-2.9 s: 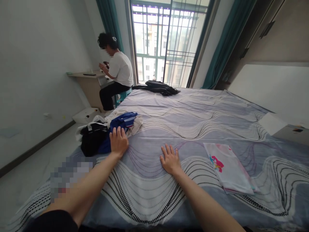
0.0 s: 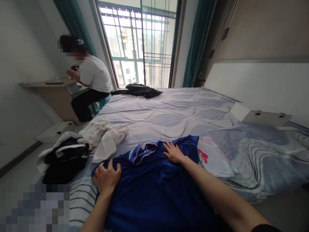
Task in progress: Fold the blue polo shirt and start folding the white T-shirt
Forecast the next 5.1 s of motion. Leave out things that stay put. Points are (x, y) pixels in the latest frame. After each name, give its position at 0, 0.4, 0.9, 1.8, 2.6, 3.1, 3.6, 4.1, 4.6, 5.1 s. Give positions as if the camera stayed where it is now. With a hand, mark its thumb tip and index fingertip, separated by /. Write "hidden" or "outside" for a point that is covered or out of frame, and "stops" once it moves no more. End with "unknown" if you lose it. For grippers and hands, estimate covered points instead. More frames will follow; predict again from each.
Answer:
blue polo shirt: (154, 187) (156, 186) (156, 186) (153, 187) (168, 147) (155, 101) (155, 164) (153, 177) (161, 177) (157, 165)
folded white cloth with pink cartoon print: (213, 157) (214, 160) (219, 160) (237, 163) stops
left hand: (117, 163)/(112, 160) (120, 161)/(113, 159) (119, 162)/(113, 159) (115, 156)/(117, 156) (117, 83)/(117, 94) (108, 94)/(113, 91) (132, 205)/(137, 190) outside/(148, 224) (148, 154)/(145, 146) (150, 138)/(151, 133)
right hand: (164, 152)/(162, 145) (218, 149)/(224, 152) (222, 150)/(224, 152) (167, 145)/(164, 142) (192, 90)/(192, 92) (216, 91)/(209, 87) (195, 195)/(182, 180) (193, 213)/(181, 203) (208, 158)/(201, 158) (152, 141)/(152, 134)

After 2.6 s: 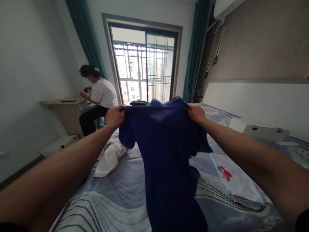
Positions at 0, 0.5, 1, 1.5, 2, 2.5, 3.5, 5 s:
blue polo shirt: (165, 158) (153, 118) (153, 175) (151, 188) (160, 193) (156, 181) (160, 169) (160, 160)
left hand: (124, 104)/(123, 112) (117, 113)/(120, 110) (130, 220)/(136, 203) outside (147, 167)/(145, 159) (150, 151)/(151, 146) (138, 130)/(137, 130) (148, 128)/(147, 126)
right hand: (185, 107)/(186, 109) (203, 109)/(198, 106) (194, 211)/(181, 194) (191, 229)/(179, 219) (207, 171)/(200, 171) (151, 154)/(152, 147) (181, 131)/(183, 131) (165, 132)/(167, 129)

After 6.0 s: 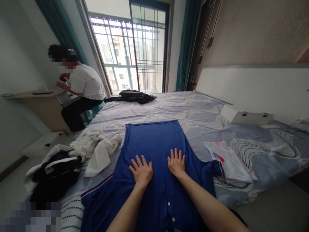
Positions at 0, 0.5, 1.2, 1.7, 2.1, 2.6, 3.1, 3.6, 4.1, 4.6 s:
left hand: (149, 164)/(142, 157) (128, 187)/(126, 173) (126, 188)/(123, 176) (127, 187)/(123, 175) (127, 187)/(123, 175) (127, 188)/(124, 175) (127, 189)/(124, 176) (127, 189)/(124, 177) (128, 190)/(125, 177) (123, 192)/(120, 182)
right hand: (169, 159)/(172, 151) (200, 177)/(201, 166) (230, 173)/(234, 179) (241, 167)/(235, 169) (236, 183)/(242, 190) (234, 170)/(232, 170) (230, 182)/(233, 189) (192, 200)/(191, 199) (181, 174)/(180, 162) (177, 177)/(179, 164)

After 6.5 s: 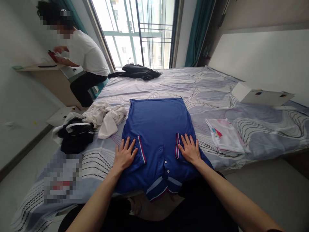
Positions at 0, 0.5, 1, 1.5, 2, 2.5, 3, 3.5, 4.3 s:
blue polo shirt: (158, 142) (158, 142) (158, 143) (158, 144) (158, 143) (158, 144) (157, 139) (157, 144) (158, 155)
left hand: (136, 149)/(134, 140) (153, 191)/(157, 174) (144, 186)/(156, 180) (132, 188)/(149, 182) (135, 188)/(150, 180) (132, 187)/(148, 178) (145, 166)/(145, 160) (138, 183)/(150, 179) (123, 195)/(138, 188)
right hand: (180, 145)/(182, 136) (173, 186)/(166, 168) (176, 181)/(164, 173) (184, 187)/(169, 176) (181, 182)/(167, 174) (178, 177)/(168, 173) (176, 173)/(172, 154) (179, 184)/(170, 172) (187, 189)/(182, 190)

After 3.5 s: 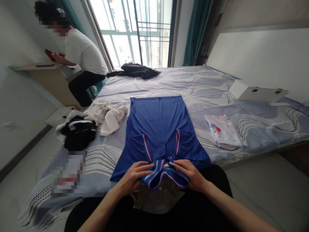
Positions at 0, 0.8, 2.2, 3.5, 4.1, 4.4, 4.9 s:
blue polo shirt: (159, 139) (161, 149) (157, 125) (158, 150) (155, 143) stops
left hand: (142, 176)/(154, 172) (129, 186)/(143, 180) unknown
right hand: (182, 176)/(172, 165) (190, 179)/(184, 181) (169, 98)/(169, 101) (204, 153)/(204, 153) (167, 112)/(167, 113) (162, 114)/(164, 118) (153, 120)/(153, 112)

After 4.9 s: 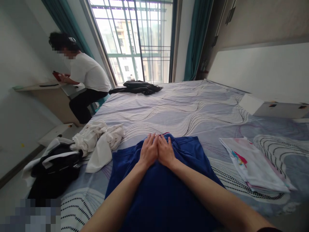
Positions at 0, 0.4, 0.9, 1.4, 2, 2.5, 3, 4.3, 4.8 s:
blue polo shirt: (159, 184) (163, 188) (162, 190) (161, 190) (162, 192) (164, 201) (165, 174) (161, 173) (164, 170)
left hand: (154, 145)/(154, 135) (130, 157)/(126, 149) (120, 156)/(120, 159) (148, 162)/(146, 151) outside outside (113, 156)/(112, 159) (154, 163)/(153, 153) (136, 163)/(132, 154)
right hand: (157, 147)/(156, 136) (189, 153)/(191, 145) (194, 147)/(196, 151) (177, 157)/(176, 147) (227, 225)/(210, 201) (251, 225)/(236, 219) (209, 145)/(206, 143) (166, 163)/(166, 152) (207, 154)/(209, 146)

